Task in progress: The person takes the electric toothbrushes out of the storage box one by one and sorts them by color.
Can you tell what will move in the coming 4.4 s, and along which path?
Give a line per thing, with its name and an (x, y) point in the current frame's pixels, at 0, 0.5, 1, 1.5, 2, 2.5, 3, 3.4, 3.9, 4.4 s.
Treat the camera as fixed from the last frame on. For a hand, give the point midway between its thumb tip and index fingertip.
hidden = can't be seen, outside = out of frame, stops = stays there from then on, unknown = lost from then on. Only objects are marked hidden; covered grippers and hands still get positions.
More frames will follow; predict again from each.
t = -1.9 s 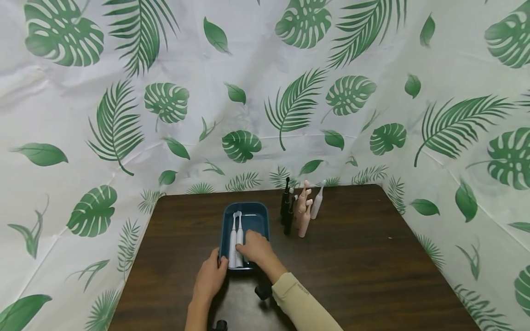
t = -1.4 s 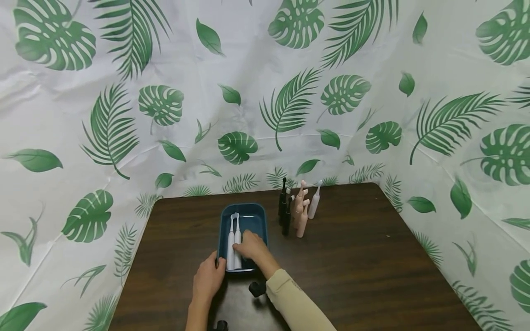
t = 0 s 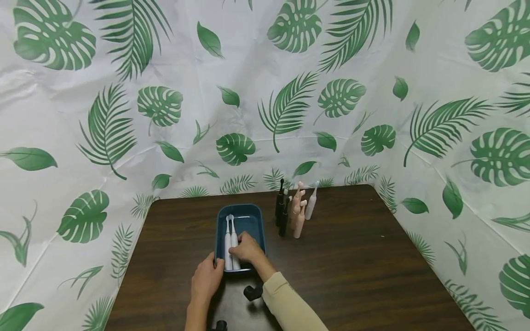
white electric toothbrush: (234, 244) (235, 242) (236, 236) (241, 230) (250, 226) (262, 225) (276, 227) (291, 231) (312, 226) (316, 212)
right hand: (237, 245) (237, 244) (238, 237) (243, 231) (252, 228) (265, 228) (279, 232) (294, 235) (315, 228) (320, 214)

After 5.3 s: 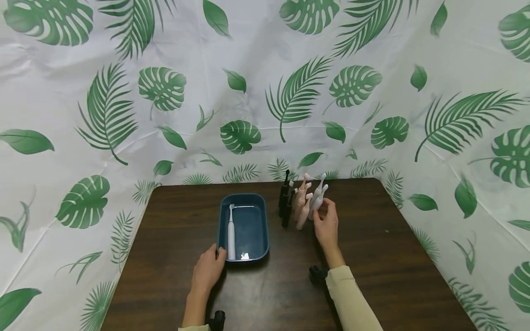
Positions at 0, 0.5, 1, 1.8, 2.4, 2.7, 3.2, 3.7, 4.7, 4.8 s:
right hand: (321, 205) (320, 205) (320, 205) (326, 209) (321, 224) (296, 231) (262, 228) (245, 228) (235, 233) (234, 234)

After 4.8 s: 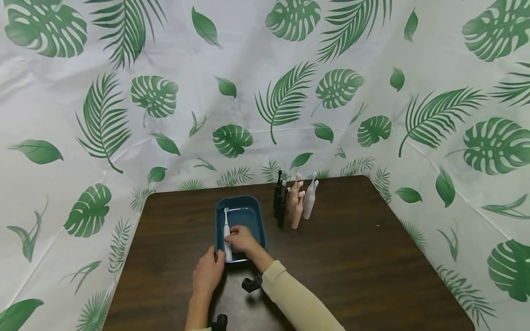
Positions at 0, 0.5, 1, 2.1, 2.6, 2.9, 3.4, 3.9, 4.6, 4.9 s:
white electric toothbrush: (227, 235) (225, 235) (225, 233) (242, 220) (256, 217) (265, 215) (287, 211) (308, 211) stops
right hand: (230, 235) (227, 237) (228, 236) (244, 221) (259, 219) (268, 218) (290, 215) (313, 213) stops

